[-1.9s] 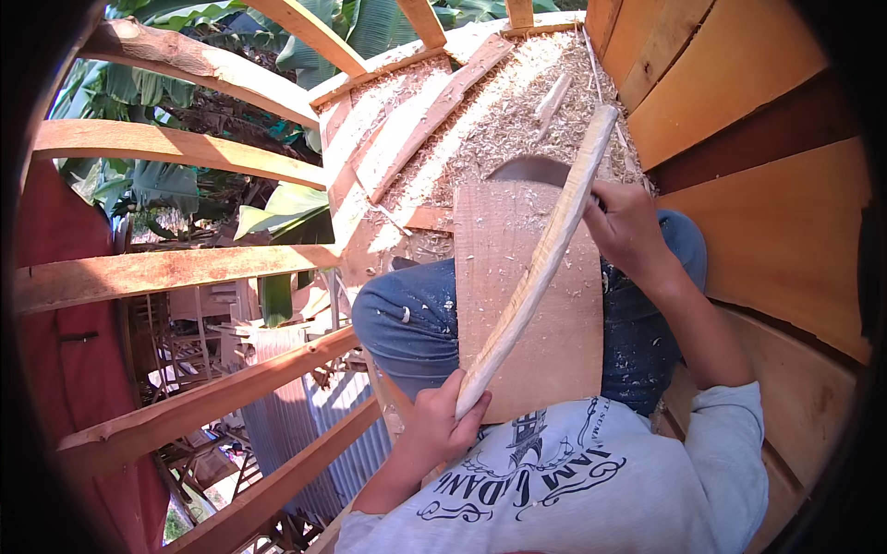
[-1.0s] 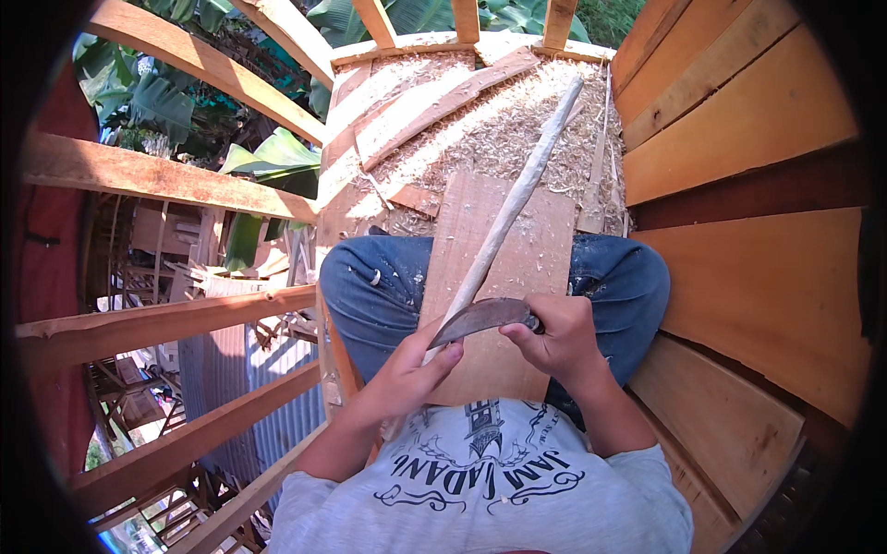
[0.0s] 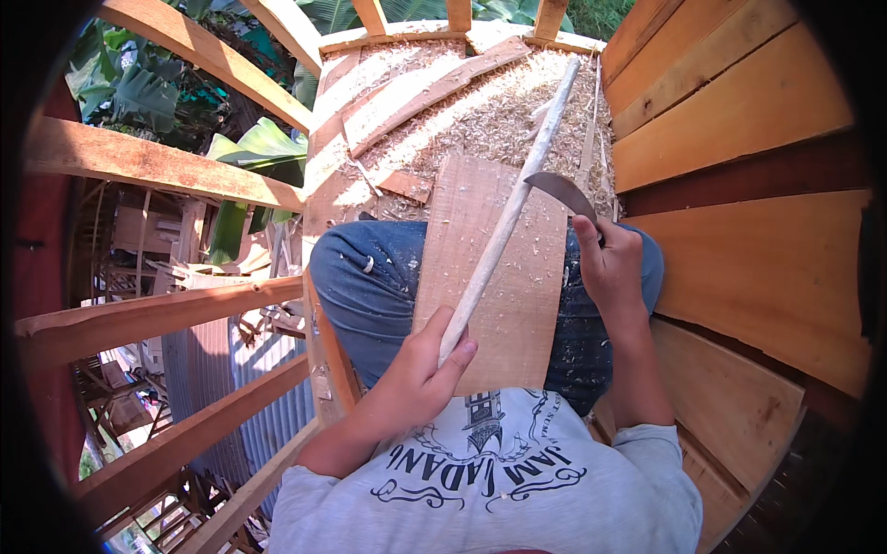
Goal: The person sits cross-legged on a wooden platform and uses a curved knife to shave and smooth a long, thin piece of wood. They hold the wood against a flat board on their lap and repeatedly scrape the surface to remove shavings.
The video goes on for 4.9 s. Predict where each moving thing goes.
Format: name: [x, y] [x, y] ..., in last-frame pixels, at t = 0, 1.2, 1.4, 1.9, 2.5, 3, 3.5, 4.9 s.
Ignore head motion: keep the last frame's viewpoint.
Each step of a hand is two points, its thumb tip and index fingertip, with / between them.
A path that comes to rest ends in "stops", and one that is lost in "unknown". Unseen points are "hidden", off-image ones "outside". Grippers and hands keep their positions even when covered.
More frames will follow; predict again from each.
long thin wooden stick: [504, 227] [508, 224] [517, 229] [519, 226] [517, 226] [518, 208] [507, 210] [511, 212]
curved knife: [567, 194] [482, 296] [471, 297] [521, 233] [514, 252] [516, 234] [536, 182] [551, 227]
left hand: [471, 346]/[469, 337] [465, 333]/[460, 331] [474, 334]/[469, 334] [472, 346]/[466, 336] [469, 349]/[463, 342] [475, 340]/[473, 336] [466, 334]/[464, 331] [476, 319]/[467, 310]
right hand: [546, 241]/[572, 254] [492, 285]/[542, 283] [478, 301]/[526, 294] [515, 256]/[555, 265] [534, 224]/[560, 239] [513, 250]/[542, 250] [522, 219]/[549, 225] [529, 251]/[516, 271]

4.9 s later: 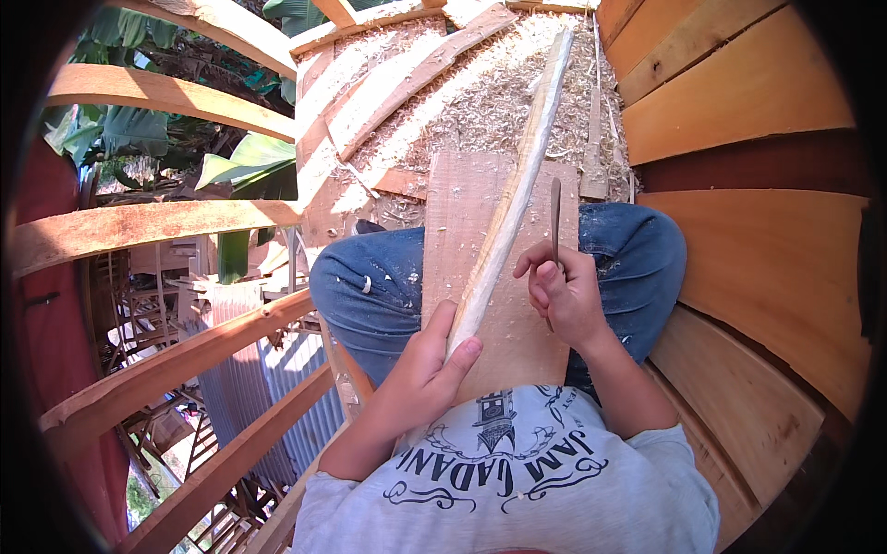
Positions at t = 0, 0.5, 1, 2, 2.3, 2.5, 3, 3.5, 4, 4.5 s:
long thin wooden stick: [509, 216] [529, 223] [522, 211] [510, 222] [549, 258] [481, 218] [510, 225] [570, 259] [510, 211] [516, 215]
curved knife: [556, 229] [543, 256] [517, 288] [524, 281] [643, 156] [545, 271] [529, 282] [664, 139] [527, 245] [539, 250]
left hand: [480, 342]/[471, 329] [480, 356]/[487, 361] [483, 361]/[483, 357] [480, 373]/[479, 361] [489, 404]/[489, 400] [466, 372]/[472, 366] [483, 378]/[473, 364] [496, 403]/[491, 395] [482, 362]/[487, 359] [476, 368]/[488, 374]
right hand: [532, 263]/[522, 279] [516, 293]/[513, 298] [518, 310]/[565, 287] [519, 307]/[582, 273] [641, 173]/[645, 208] [541, 293]/[580, 284] [518, 307]/[588, 275] [647, 150]/[645, 192] [521, 264]/[574, 252] [526, 277]/[579, 267]

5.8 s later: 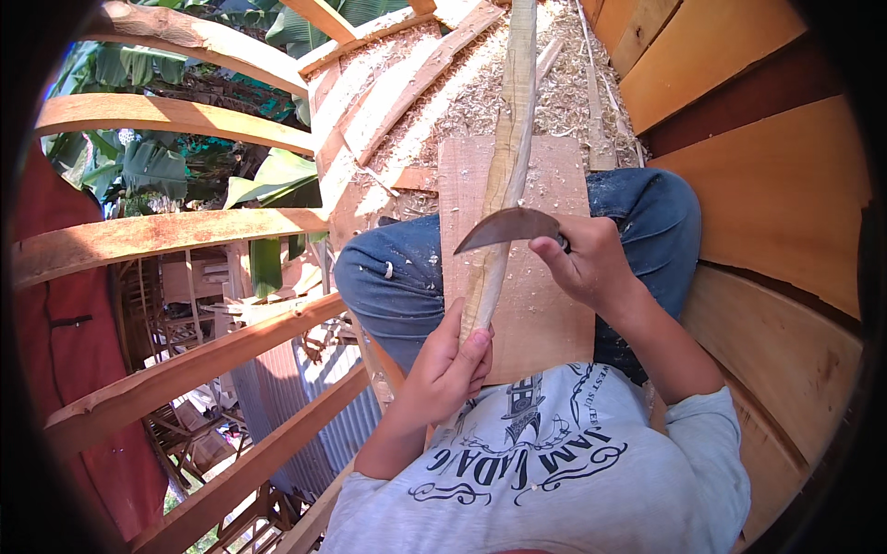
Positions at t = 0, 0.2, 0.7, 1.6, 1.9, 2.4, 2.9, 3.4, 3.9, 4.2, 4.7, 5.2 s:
long thin wooden stick: [507, 180] [505, 172] [502, 169] [498, 165] [472, 158] [533, 176] [521, 185] [499, 187] [516, 194] [402, 172] [361, 205] [443, 310]
curved knife: [520, 224] [521, 205] [527, 203] [578, 122] [550, 215] [594, 180] [545, 239] [517, 281] [633, 135] [584, 208] [637, 191] [704, 148]
left hand: [484, 333]/[490, 337] [487, 318]/[492, 321] [481, 315]/[488, 312] [473, 291]/[482, 294] [467, 285]/[477, 277] [505, 338]/[500, 325] [508, 340]/[493, 333] [498, 341]/[500, 326] [514, 344]/[517, 343] [453, 241]/[468, 247] [456, 223]/[461, 200] [527, 398]/[519, 376]
right hand: [519, 263]/[552, 250] [526, 228]/[557, 230] [526, 220]/[552, 221] [580, 142]/[587, 196] [541, 224]/[569, 247] [585, 199]/[612, 218] [539, 257]/[603, 235] [522, 294]/[577, 273] [628, 154]/[644, 192] [575, 243]/[582, 273] [613, 234]/[577, 236] [688, 171]/[655, 190]

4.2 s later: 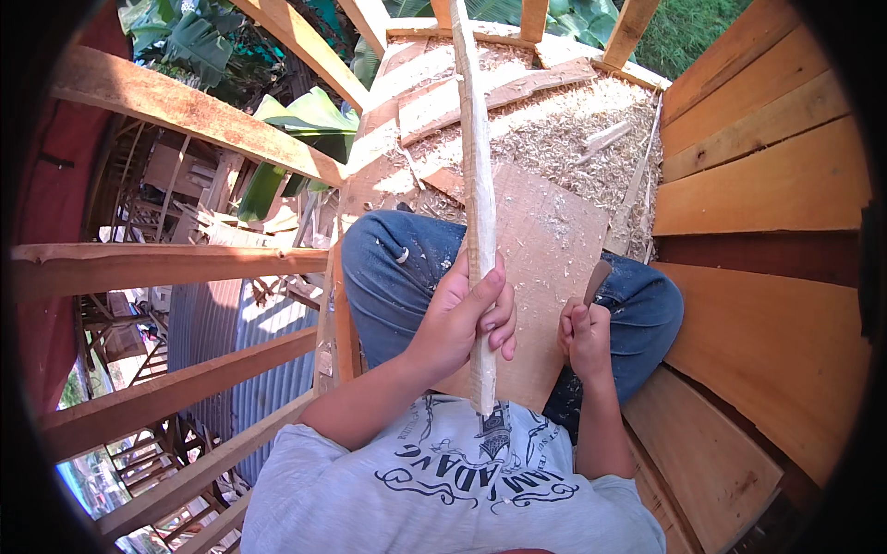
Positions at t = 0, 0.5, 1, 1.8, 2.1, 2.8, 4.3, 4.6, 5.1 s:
long thin wooden stick: [478, 180] [424, 189] [442, 315] [552, 316] [547, 250] [602, 276] [585, 260] [598, 279] [580, 264]
curved knife: [597, 281] [653, 288] [717, 279] [725, 249] [647, 273] [654, 235] [575, 307] [680, 234] [576, 312]
left hand: [495, 263]/[502, 272] [510, 249]/[521, 231] [509, 423]/[507, 402] [477, 371]/[439, 385] [518, 341]/[487, 362] [554, 378]/[550, 385] [549, 366]/[547, 338] [542, 379]/[535, 373] [542, 369]/[535, 353]
right hand: [580, 307]/[569, 333] [621, 314]/[588, 302] [696, 290]/[665, 294] [712, 250]/[674, 244] [646, 294]/[599, 317] [644, 253]/[641, 285] [556, 325]/[614, 315] [665, 246]/[660, 278] [554, 327]/[614, 313]

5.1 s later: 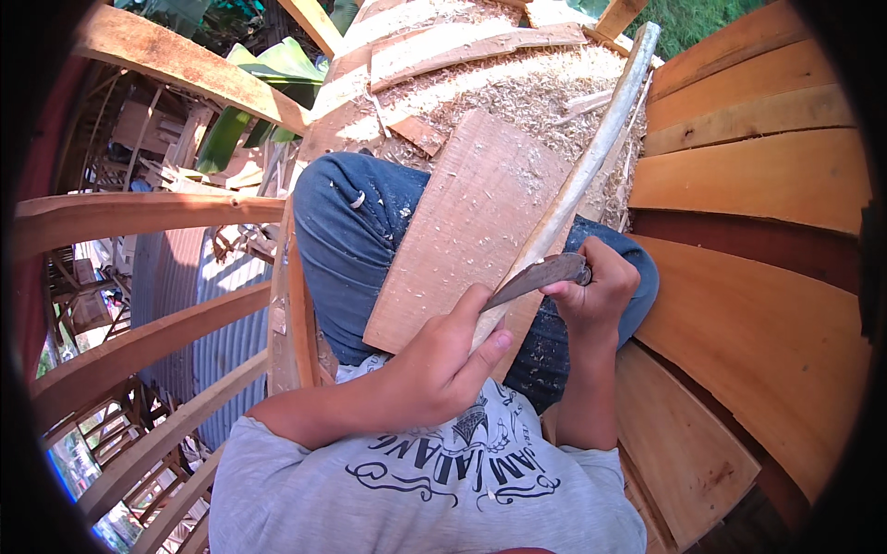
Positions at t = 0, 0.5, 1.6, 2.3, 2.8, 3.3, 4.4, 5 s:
long thin wooden stick: [557, 217] [574, 235] [581, 265] [565, 210] [567, 220] [525, 199] [561, 231] [498, 167]
curved knife: [546, 273] [603, 247] [648, 252] [572, 248] [542, 274] [572, 258] [676, 208] [618, 201]
left hand: [507, 333]/[500, 314] [516, 335]/[503, 321] [528, 369]/[515, 314] [500, 321]/[491, 309] [498, 329]/[495, 332] [459, 310]/[462, 328] [458, 337]/[448, 346] [412, 290]/[399, 280]
right hand: [522, 287]/[587, 279] [568, 286]/[530, 250] [579, 264]/[547, 257] [578, 249]/[604, 276] [530, 287]/[584, 298] [558, 272]/[590, 293] [658, 211]/[651, 250] [604, 221]/[606, 246]

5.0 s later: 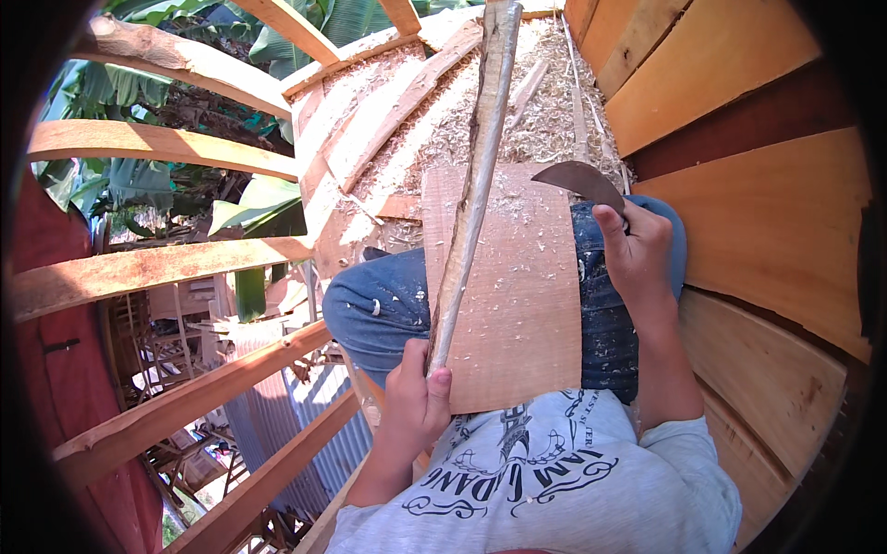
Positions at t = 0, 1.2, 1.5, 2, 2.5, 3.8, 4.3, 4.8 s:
long thin wooden stick: [468, 219] [478, 286] [476, 286] [484, 288] [485, 291] [473, 296] [470, 283] [470, 283]
curved knife: [589, 183] [463, 307] [463, 295] [458, 325] [462, 339] [485, 271] [493, 238] [494, 234]
left hand: [448, 364]/[438, 357] [444, 397]/[441, 392] stops
right hand: [584, 215]/[604, 229] [481, 308]/[520, 298] [479, 291]/[522, 283] [477, 314]/[518, 301] [479, 339]/[514, 318] [490, 291]/[523, 287] [497, 276]/[523, 271] [495, 281]/[525, 277]

